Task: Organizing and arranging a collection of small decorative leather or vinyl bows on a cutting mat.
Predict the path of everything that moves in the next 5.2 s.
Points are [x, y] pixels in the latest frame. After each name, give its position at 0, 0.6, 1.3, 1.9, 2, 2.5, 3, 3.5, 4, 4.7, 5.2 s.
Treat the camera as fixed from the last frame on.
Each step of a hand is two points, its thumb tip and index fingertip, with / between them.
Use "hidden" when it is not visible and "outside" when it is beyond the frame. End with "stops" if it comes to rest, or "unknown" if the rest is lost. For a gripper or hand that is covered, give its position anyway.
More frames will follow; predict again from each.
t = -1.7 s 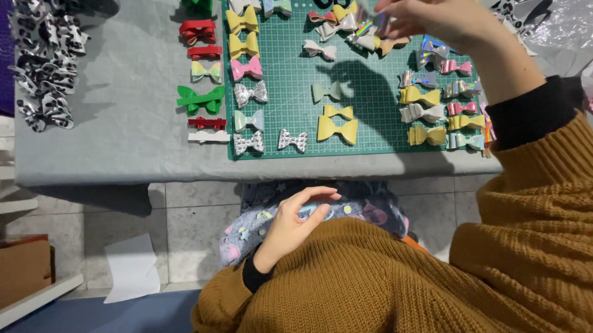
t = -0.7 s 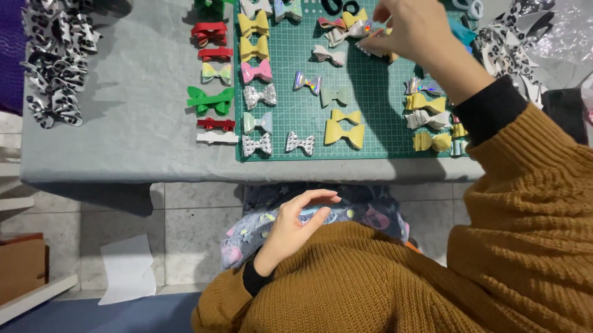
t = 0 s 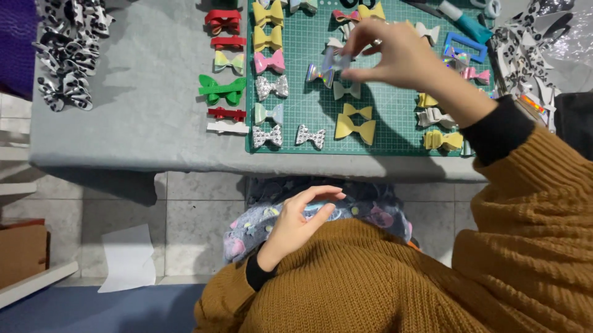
holographic silver bow: [320, 76] [317, 73] [302, 24] hidden hidden hidden hidden hidden hidden hidden hidden
holographic silver bow: [337, 61] [319, 68] [299, 21] stops
holographic hot pink bow: [347, 16] [347, 16] [347, 16] [347, 16] [347, 16] [347, 16] [338, 17] [311, 63] stops
shiny pink layered bow: [415, 47] [415, 47] [415, 47] [415, 47] [415, 47] [415, 47] [415, 47] [415, 47] [415, 47] [430, 28] [397, 154]
left hand: [333, 206]/[338, 189] [328, 208]/[332, 190] [319, 207]/[324, 190] [318, 205]/[323, 189] [318, 206]/[323, 188] [323, 208]/[330, 197] [315, 210]/[320, 199] [317, 210]/[322, 198] [322, 211]/[328, 199] [324, 211]/[330, 199] [366, 167]/[369, 138]
right hand: [345, 72]/[351, 49] [320, 81]/[326, 63] [307, 30]/[308, 14] [309, 23]/[313, 5] [325, 12]/outside [385, 18]/[395, 1] [340, 19]/[341, 5] [311, 62]/[313, 44] unknown

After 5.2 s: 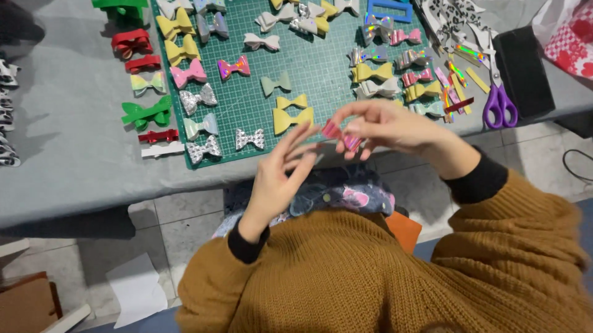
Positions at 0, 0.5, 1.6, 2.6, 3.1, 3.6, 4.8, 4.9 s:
shiny pink layered bow: [341, 135] [345, 147] [420, 82] [412, 76] stops
white bow: [308, 11] [308, 11] [308, 11] [308, 11] [308, 11] [292, 9] [306, 75] [306, 75]
white bow: [347, 5] [347, 5] [347, 5] [347, 5] hidden hidden outside outside
left hand: [312, 158]/[309, 127] [334, 146]/[335, 142] [311, 200]/[314, 189] [311, 201]/[314, 192] [290, 208]/[293, 197] stops
right hand: [351, 127]/[333, 127] [353, 144]/[347, 143] [440, 82]/[443, 71] [457, 57]/[459, 51] [329, 22]/[324, 9] [302, 10]/outside outside [332, 2]/[335, 0]

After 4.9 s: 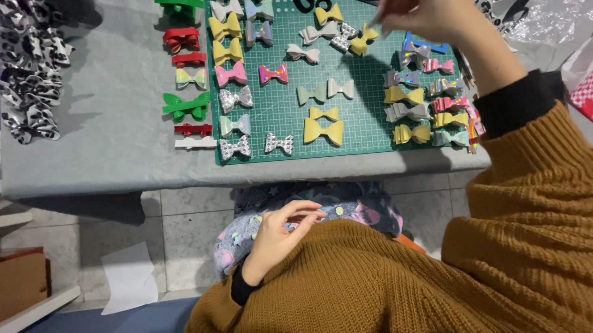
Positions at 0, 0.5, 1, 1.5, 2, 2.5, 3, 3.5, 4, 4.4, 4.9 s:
white bow: [341, 89] [341, 89] [338, 86] [300, 53] [265, 50] hidden hidden hidden hidden hidden hidden
white bow: [378, 16] [339, 86] [335, 84] [294, 53] [259, 50] [251, 50] [255, 57] stops
yellow bow: [363, 39] [363, 39] [363, 39] [363, 39] [363, 39] [363, 39] [363, 39] [363, 39] [359, 40] [358, 44] [355, 63]
left hand: [313, 216]/[317, 206] [312, 217]/[316, 206] [309, 216]/[315, 205] [305, 217]/[309, 206] [296, 219]/[299, 207] [295, 218]/[298, 206] [294, 218]/[297, 207] [303, 219]/[307, 208] [306, 220]/[310, 209] stops
right hand: [378, 24]/[382, 23] [340, 87]/[340, 65] [338, 82]/[329, 65] [303, 52]/[301, 27] [273, 48]/[267, 24] [264, 47]/[256, 28] [264, 37]/[265, 22] [376, 22]/[381, 5] [370, 33]/[356, 23] [361, 39]/[356, 27] [358, 57]/[349, 37]

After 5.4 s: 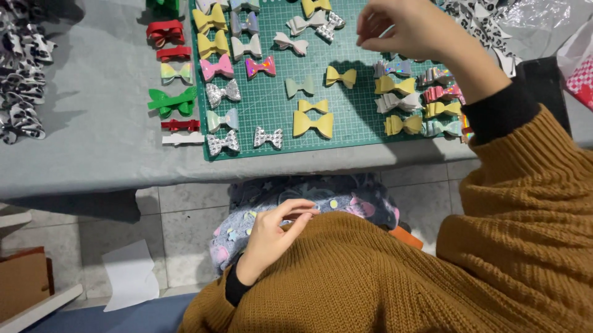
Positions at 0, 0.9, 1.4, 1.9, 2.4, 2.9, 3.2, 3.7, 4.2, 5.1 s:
yellow bow: [340, 77] [343, 77] [424, 47] [422, 74] [352, 81] [344, 88] stops
yellow bow: [316, 6] [316, 6] [316, 6] [316, 6] [316, 6] [316, 6] [316, 6] [316, 6] [316, 6] [356, 104]
left hand: [308, 215]/[311, 203] [310, 215]/[314, 205] [315, 218]/[319, 207] [316, 217]/[319, 207] [316, 217]/[319, 206] [313, 217]/[316, 205] [315, 216]/[317, 208] [315, 215]/[293, 225] [307, 215]/[288, 233] [313, 212]/[310, 214]
right hand: [363, 47]/[363, 34] [353, 85]/[357, 65] [433, 59]/[451, 38] [434, 80]/[450, 59] [361, 90]/[371, 75] [350, 98]/[361, 86] [323, 158]/[333, 153] [320, 191]/[326, 182] unknown

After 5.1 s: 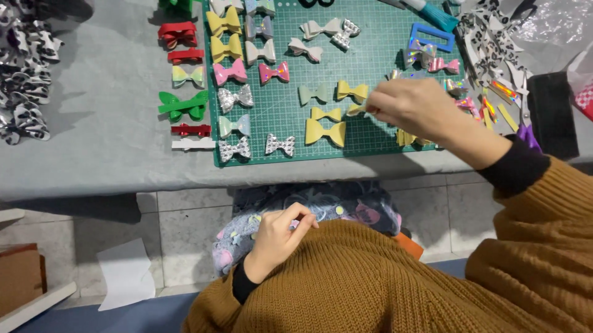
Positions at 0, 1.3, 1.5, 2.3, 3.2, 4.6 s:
yellow bow: [359, 109] [347, 76] stops
small yellow bow: [325, 114] [346, 86] [349, 90] [356, 94] stops
silver textured bow: [280, 144] [280, 144] [280, 144] [280, 144] [280, 144] [267, 91]
silver textured bow: [346, 34] [346, 34] [346, 34] [346, 34] [340, 45] [267, 88]
left hand: [312, 215]/[309, 218] [315, 223]/[309, 222] [315, 222]/[310, 222] [315, 221]/[311, 221] [309, 222]/[302, 222] [301, 222]/[294, 222]
right hand: [373, 114]/[375, 106] [353, 86]/[361, 68] [352, 94]/[360, 76] [408, 36]/[419, 30] [355, 59]/[357, 37] [277, 86]/[268, 68]

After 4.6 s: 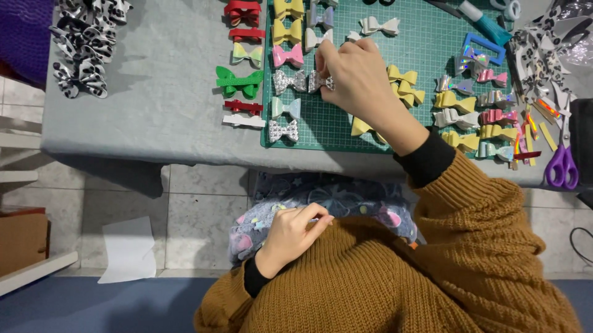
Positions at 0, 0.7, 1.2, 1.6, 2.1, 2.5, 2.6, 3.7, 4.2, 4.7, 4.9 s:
light pink bow with white back: [353, 37] [360, 43] [375, 64] [376, 165] [396, 177] [422, 188] [460, 164] [489, 89] stops
left hand: [330, 217]/[323, 217] [329, 216]/[324, 215] [331, 196]/[329, 192] [371, 172]/[371, 148] [379, 174]/[383, 170] [403, 198]/[408, 173] [412, 207]/[414, 168] [348, 212]/[352, 204] stops
right hand: [325, 82]/[324, 62] [371, 48]/[385, 29] [389, 62]/[381, 62] [397, 163]/[387, 160] [407, 187]/[415, 177] [432, 191]/[442, 179] [465, 174]/[479, 163] [497, 93]/[503, 84] [496, 98]/[504, 84] unknown

